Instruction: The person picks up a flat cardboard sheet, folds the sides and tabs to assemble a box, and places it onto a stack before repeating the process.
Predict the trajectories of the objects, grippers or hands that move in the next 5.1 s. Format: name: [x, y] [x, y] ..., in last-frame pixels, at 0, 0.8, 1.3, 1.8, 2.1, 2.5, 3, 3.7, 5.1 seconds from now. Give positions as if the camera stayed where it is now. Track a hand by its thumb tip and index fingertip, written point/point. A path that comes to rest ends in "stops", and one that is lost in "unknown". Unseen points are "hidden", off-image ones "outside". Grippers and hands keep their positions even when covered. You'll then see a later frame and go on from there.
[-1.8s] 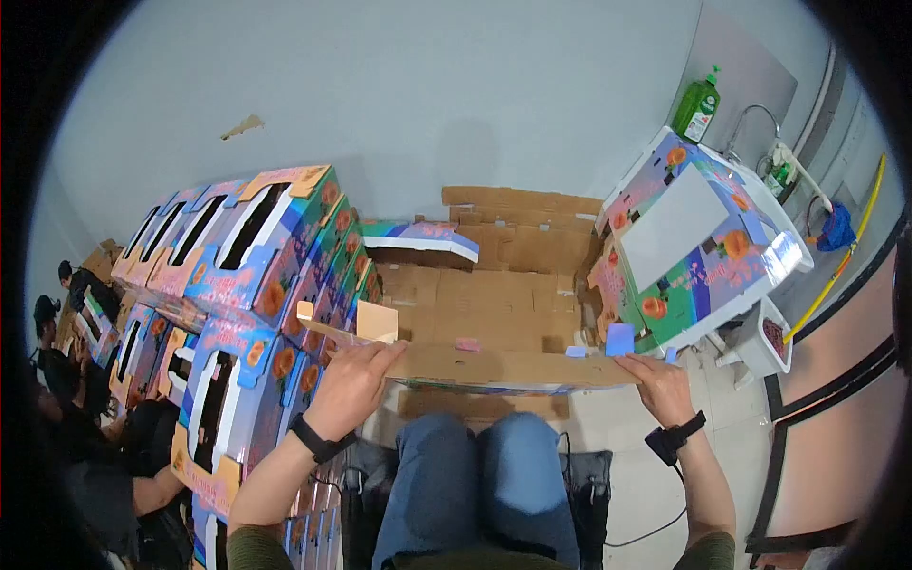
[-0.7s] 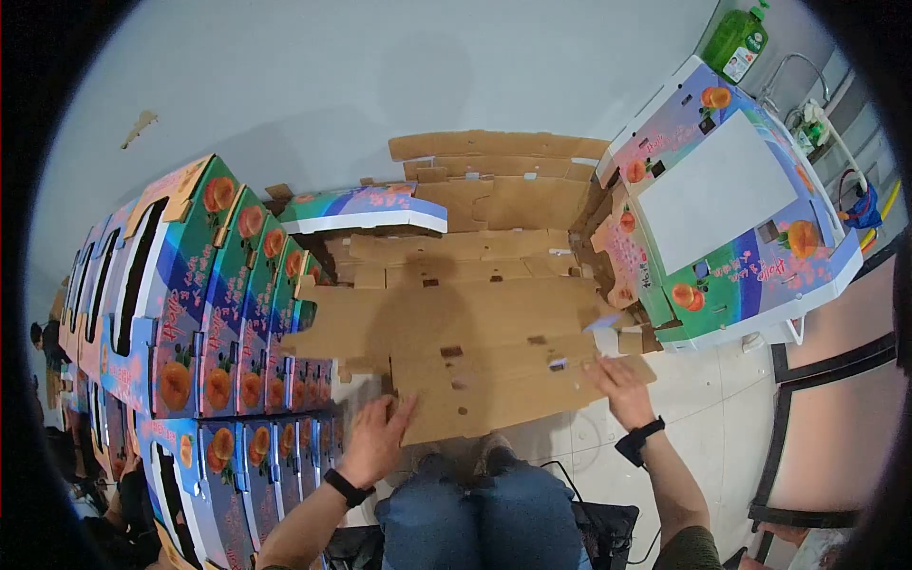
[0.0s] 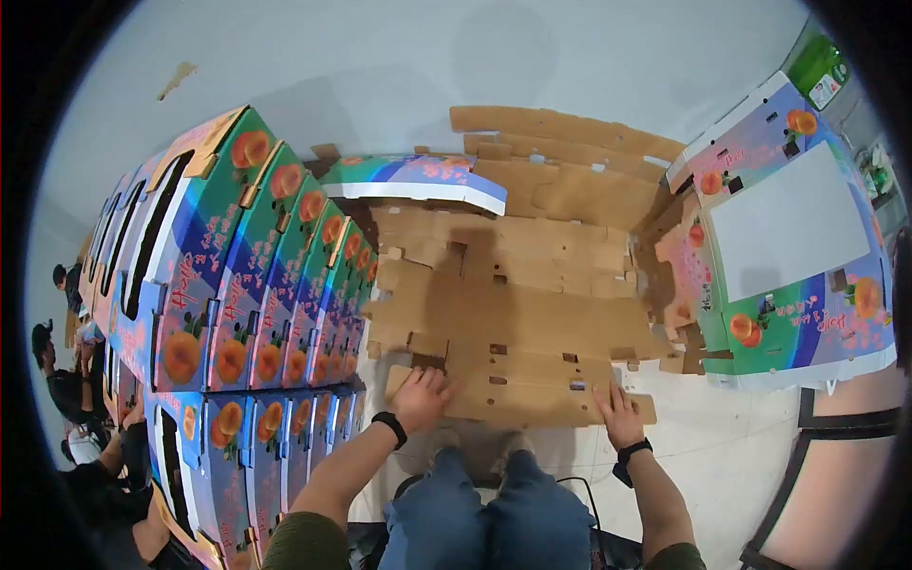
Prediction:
flattened cardboard box sheet: [513, 313] [528, 287] outside stops
peach-print cardboard box: [185, 245] [185, 245] [185, 245] [185, 245] [182, 220] [172, 231] [453, 558] [485, 565] outside
left hand: [441, 400]/[459, 377] [434, 383]/[450, 362] [420, 423]/[435, 383] [259, 445]/[232, 405] [181, 331]/[134, 282] [155, 334]/[103, 272] outside outside outside
right hand: [609, 413]/[595, 390] [597, 395]/[589, 372] [613, 418]/[610, 400] [628, 466]/[626, 445] [624, 490]/[622, 468] [646, 531]/[647, 512] outside outside outside

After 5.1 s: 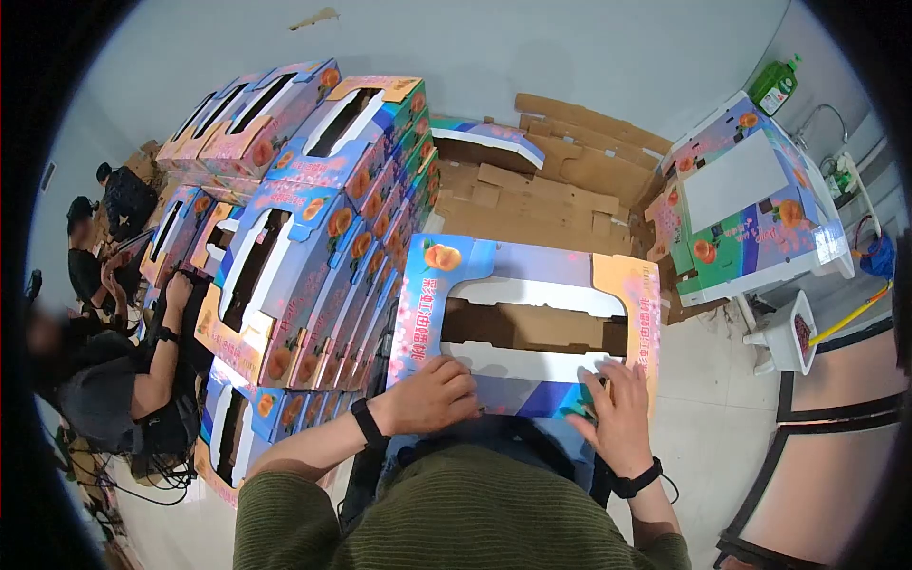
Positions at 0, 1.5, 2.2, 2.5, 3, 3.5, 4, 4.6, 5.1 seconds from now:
peach-print cardboard box: [530, 328] [512, 330] [530, 330] [531, 330] [523, 327] [519, 310] [517, 305] [528, 290] [528, 287]
left hand: [472, 416]/[470, 403] [545, 387]/[546, 344] [526, 425]/[536, 412] [526, 446]/[537, 437] [435, 464]/[462, 436] [433, 459]/[450, 420] [435, 474]/[444, 422] [416, 390]/[420, 349] [404, 387]/[388, 343]
right hand: [569, 420]/[586, 375] [624, 309]/[635, 272] [756, 355]/[756, 335] [604, 467]/[624, 415] [626, 458]/[616, 430] [584, 475]/[583, 433] [598, 437]/[619, 403] [602, 436]/[619, 410] [605, 434]/[623, 409]

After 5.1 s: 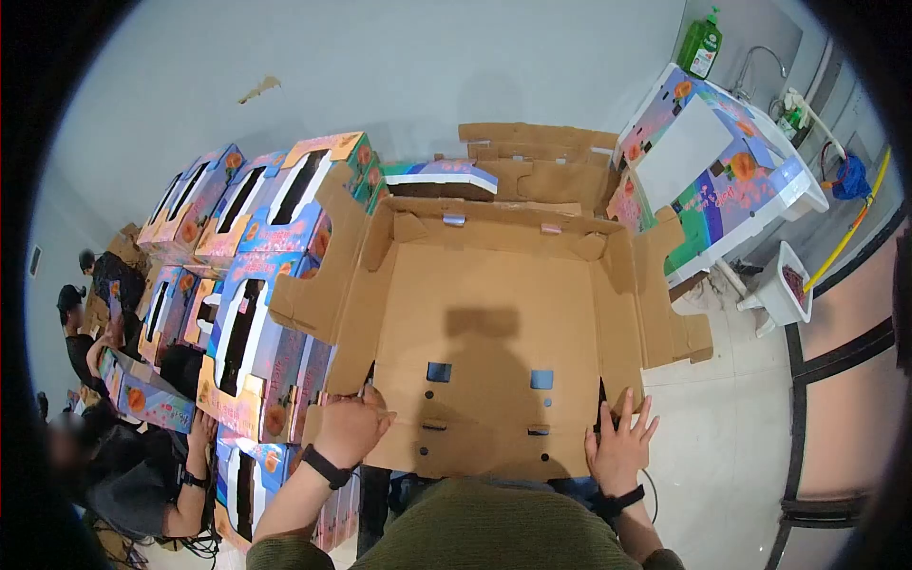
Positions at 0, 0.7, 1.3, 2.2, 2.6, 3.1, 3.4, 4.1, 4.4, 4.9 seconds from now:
peach-print cardboard box: [492, 309] [503, 306] [497, 318] [499, 298] [508, 272] [509, 199] [509, 195] [503, 249] [505, 244] [502, 252]
left hand: [389, 423]/[367, 385] [504, 264]/[523, 215] [455, 256]/[441, 234] [348, 346]/[339, 357] [405, 326]/[407, 351] [429, 253]/[422, 252] [441, 249]/[436, 246] [453, 297]/[444, 297] [456, 290]/[447, 288] [455, 305]/[443, 301]
right hand: [597, 433]/[609, 405] [570, 437]/[578, 403] unknown

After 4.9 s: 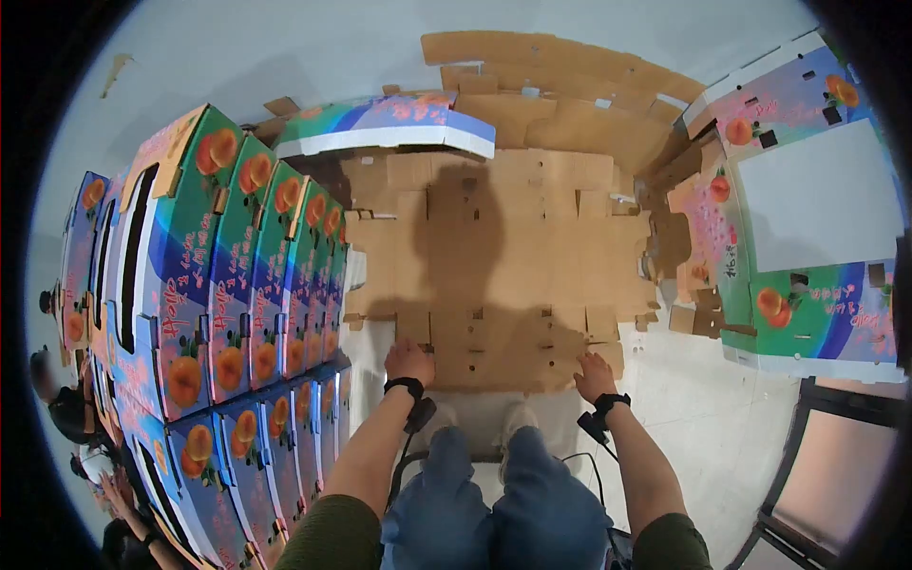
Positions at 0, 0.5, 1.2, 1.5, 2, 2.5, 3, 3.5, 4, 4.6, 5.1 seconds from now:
peach-print cardboard box: [502, 265] [509, 266] [494, 263] [499, 319] stops
peach-print cardboard box: [174, 492] [174, 492] [174, 492] [174, 492] [174, 492] [178, 533] outside outside outside outside outside
left hand: [426, 355]/[409, 342] [405, 379]/[393, 373] [398, 380]/[382, 378] [372, 375]/[363, 363] [229, 549]/[183, 533] outside outside outside outside outside outside
right hand: [575, 375]/[579, 356] [596, 374]/[614, 359] [594, 380]/[593, 369] [606, 361]/[606, 351] outside/[658, 556] outside outside outside outside outside outside

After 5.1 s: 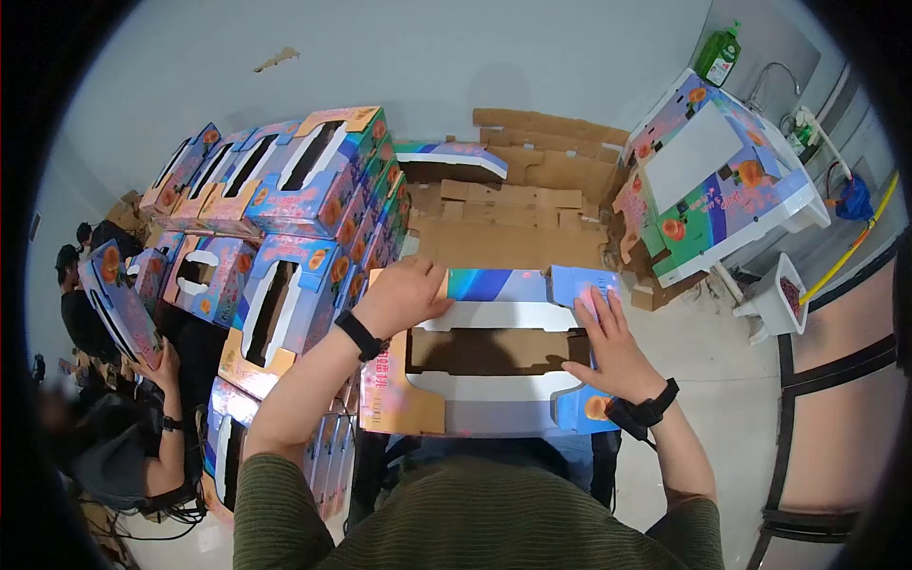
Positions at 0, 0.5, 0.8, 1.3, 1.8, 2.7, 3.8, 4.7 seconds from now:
peach-print cardboard box: [494, 351] [490, 352] [494, 358] [492, 354] [495, 351] [508, 365] [514, 355] [527, 229]
left hand: [445, 301]/[445, 266] [436, 364]/[447, 319] [435, 442]/[442, 402] [416, 441]/[420, 425] [280, 403]/[295, 380] [286, 373]/[283, 343] [386, 493]/[418, 452] [387, 204]/[408, 183]
right hand: [569, 365]/[579, 301] [570, 359]/[577, 302] [551, 441]/[549, 375] [551, 445]/[543, 384] [694, 395]/[691, 383] [720, 398]/[728, 395] [632, 476]/[613, 444] [688, 251]/[664, 229]

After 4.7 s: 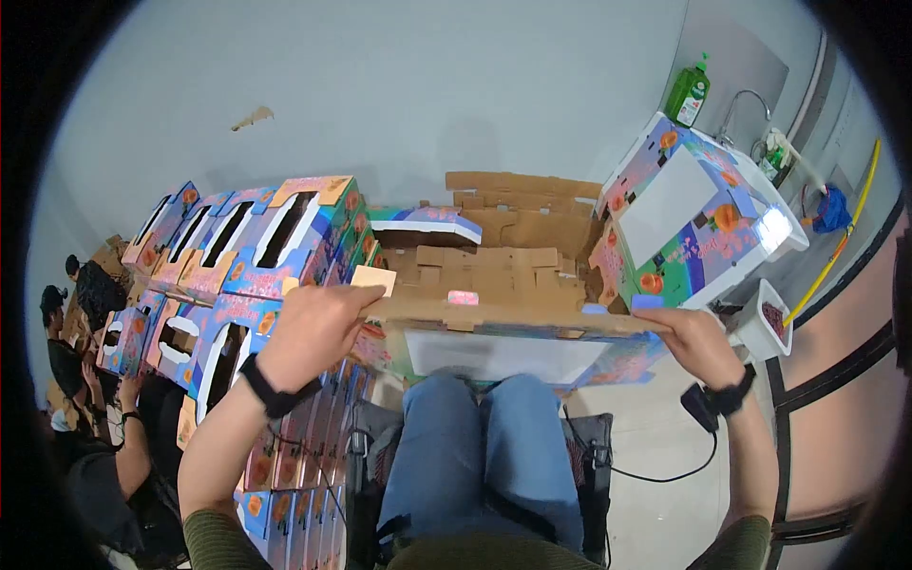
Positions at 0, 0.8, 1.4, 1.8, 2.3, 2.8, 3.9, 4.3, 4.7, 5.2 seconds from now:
peach-print cardboard box: [499, 335] [490, 263] [493, 293] [489, 290] [491, 328] [483, 322] [492, 322] [494, 314] [495, 319] [489, 325]
left hand: [357, 314]/[377, 291] [429, 275]/[441, 254] [428, 300]/[434, 286] [425, 339]/[438, 325] [448, 379]/[449, 365] [436, 376]/[450, 347] [428, 402]/[441, 374] [443, 388]/[454, 363] [453, 379]/[468, 351] [426, 388]/[444, 359]
right hand: [665, 331]/[640, 312] [610, 290]/[588, 264] [578, 297]/[560, 285] [570, 338]/[553, 320] [567, 369]/[560, 371] [548, 374]/[553, 381] [544, 361]/[549, 353] [554, 350]/[559, 340] [559, 366]/[565, 363] [541, 370]/[549, 362]

